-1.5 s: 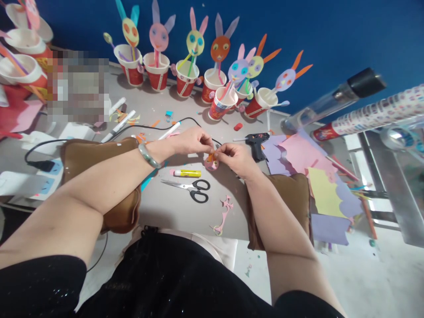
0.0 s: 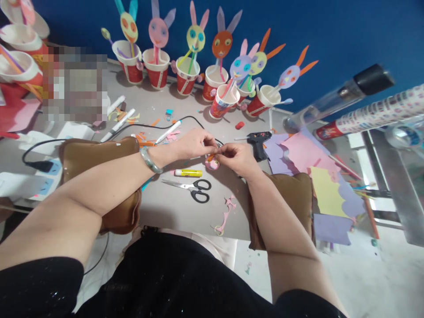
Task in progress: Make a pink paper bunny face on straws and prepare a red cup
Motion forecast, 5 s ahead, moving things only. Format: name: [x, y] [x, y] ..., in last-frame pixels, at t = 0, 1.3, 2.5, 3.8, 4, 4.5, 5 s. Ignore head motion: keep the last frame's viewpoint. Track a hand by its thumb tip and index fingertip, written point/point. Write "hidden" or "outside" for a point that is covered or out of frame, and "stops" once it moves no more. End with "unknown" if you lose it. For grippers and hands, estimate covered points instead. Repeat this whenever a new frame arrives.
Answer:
pink paper bunny face with orange ears: [212, 163] [219, 153] [216, 153] [217, 157] [218, 157] [217, 159] [216, 160]
left hand: [220, 150]/[214, 154] [217, 157]/[213, 154] [212, 147]/[217, 147] [217, 152]/[219, 142] [214, 152]/[219, 144] [214, 153]/[219, 146] [215, 155]/[219, 150]
right hand: [211, 156]/[215, 157] [226, 139]/[230, 144] [228, 143]/[232, 146] [222, 142]/[226, 146] [220, 143]/[225, 146] [221, 144]/[226, 148] [221, 149]/[225, 151]

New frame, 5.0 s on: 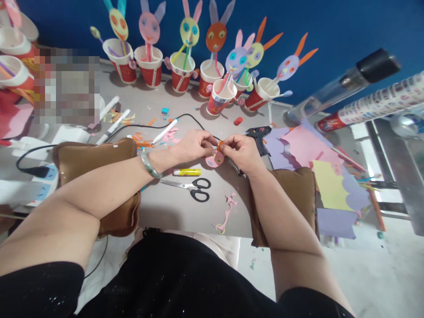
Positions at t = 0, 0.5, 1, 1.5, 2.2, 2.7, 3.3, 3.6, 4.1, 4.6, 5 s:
pink paper bunny face with orange ears: [215, 158] [214, 158] [212, 158] [214, 156] [214, 154] [213, 154] [212, 147] stops
left hand: [213, 153]/[217, 147] [215, 153]/[216, 151] [213, 152]/[215, 153] [212, 150]/[213, 150] [212, 147]/[212, 150] [214, 148]/[212, 151] [213, 140]/[210, 144] stops
right hand: [219, 147]/[223, 149] [217, 148]/[222, 149] [212, 147]/[221, 150] [216, 148]/[219, 150] [217, 145]/[218, 147] [218, 148]/[218, 150] [224, 134]/[219, 133] [218, 140]/[215, 134] [218, 140]/[217, 136] stops

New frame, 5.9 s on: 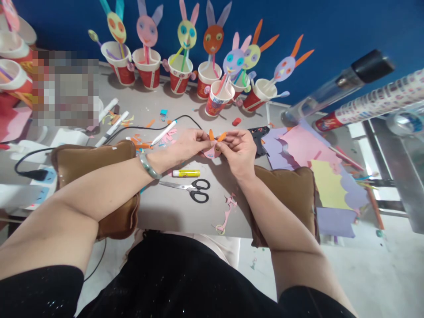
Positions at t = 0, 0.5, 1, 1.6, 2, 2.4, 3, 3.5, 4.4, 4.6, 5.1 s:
pink paper bunny face with orange ears: [213, 150] [216, 143] [219, 141] [213, 151] [213, 152] [213, 153] [212, 154] [211, 153] [210, 148] stops
left hand: [216, 142]/[210, 146] [220, 142]/[216, 141] [220, 143]/[216, 139] [220, 144]/[209, 149] [218, 146]/[208, 151] [218, 147]/[209, 151] [215, 147]/[208, 151] [214, 146]/[207, 150] [211, 141]/[206, 146] stops
right hand: [215, 143]/[227, 133] [222, 142]/[222, 144] [224, 144]/[223, 147] [214, 144]/[219, 147] [215, 144]/[218, 150] [213, 145]/[217, 152] [213, 144]/[217, 151] [212, 143]/[216, 150] [215, 139]/[215, 149] [212, 141]/[214, 150] [221, 133]/[216, 147]

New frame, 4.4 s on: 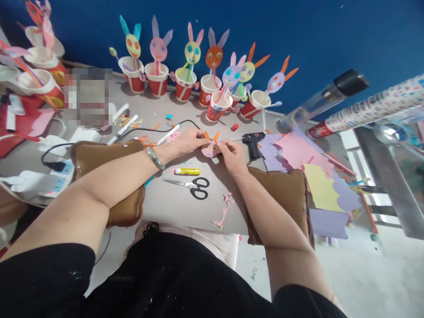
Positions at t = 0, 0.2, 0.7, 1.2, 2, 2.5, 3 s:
pink paper bunny face with orange ears: [210, 149] [210, 150] [210, 148] [209, 151] [209, 152] [206, 155] [202, 155]
left hand: [211, 143]/[207, 147] [211, 144]/[207, 147] [209, 142]/[207, 146] [209, 145]/[206, 148] [208, 148]/[205, 151] [203, 148]/[200, 152] [200, 151]/[198, 154]
right hand: [214, 141]/[215, 150] [212, 143]/[214, 151] [220, 136]/[216, 149] [212, 141]/[213, 149] [209, 143]/[212, 152] [205, 147]/[208, 153] [201, 152]/[205, 147]

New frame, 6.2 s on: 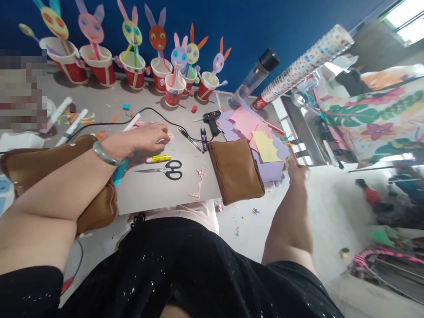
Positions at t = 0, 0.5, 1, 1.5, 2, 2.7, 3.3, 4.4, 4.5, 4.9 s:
taped bundle of colored straws: hidden hidden hidden [300, 157] [291, 154] [198, 171] [193, 163] [181, 141] stops
left hand: [163, 145]/[166, 144] [163, 145]/[166, 145] [165, 143]/[164, 146] [168, 140]/[167, 142] [175, 139]/[175, 139] [197, 176]/[194, 180] [195, 167]/[189, 170] [191, 131]/[185, 137] [190, 130]/[187, 138] [186, 129]/[188, 138]

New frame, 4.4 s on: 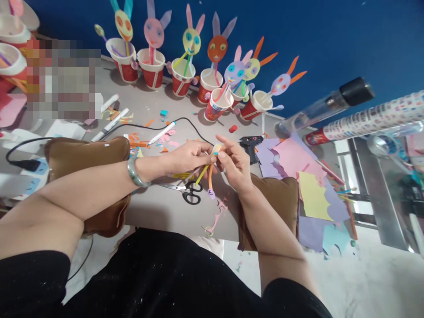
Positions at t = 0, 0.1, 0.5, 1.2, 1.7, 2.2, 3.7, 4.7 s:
taped bundle of colored straws: [209, 168] [209, 168] [209, 167] [210, 167] [209, 164] [210, 160] [205, 148] [195, 135]
left hand: [225, 162]/[215, 164] [224, 160]/[217, 165] [219, 157]/[217, 167] [221, 156]/[219, 165] [217, 155]/[217, 162] [210, 156]/[201, 161] [214, 139]/[211, 140] [201, 125]/[201, 128]
right hand: [218, 153]/[210, 141] [218, 153]/[209, 144] [214, 152]/[207, 144] [216, 149]/[208, 148] [221, 145]/[216, 144] [214, 151]/[216, 154] [205, 260]/[201, 266] [199, 188]/[200, 195]

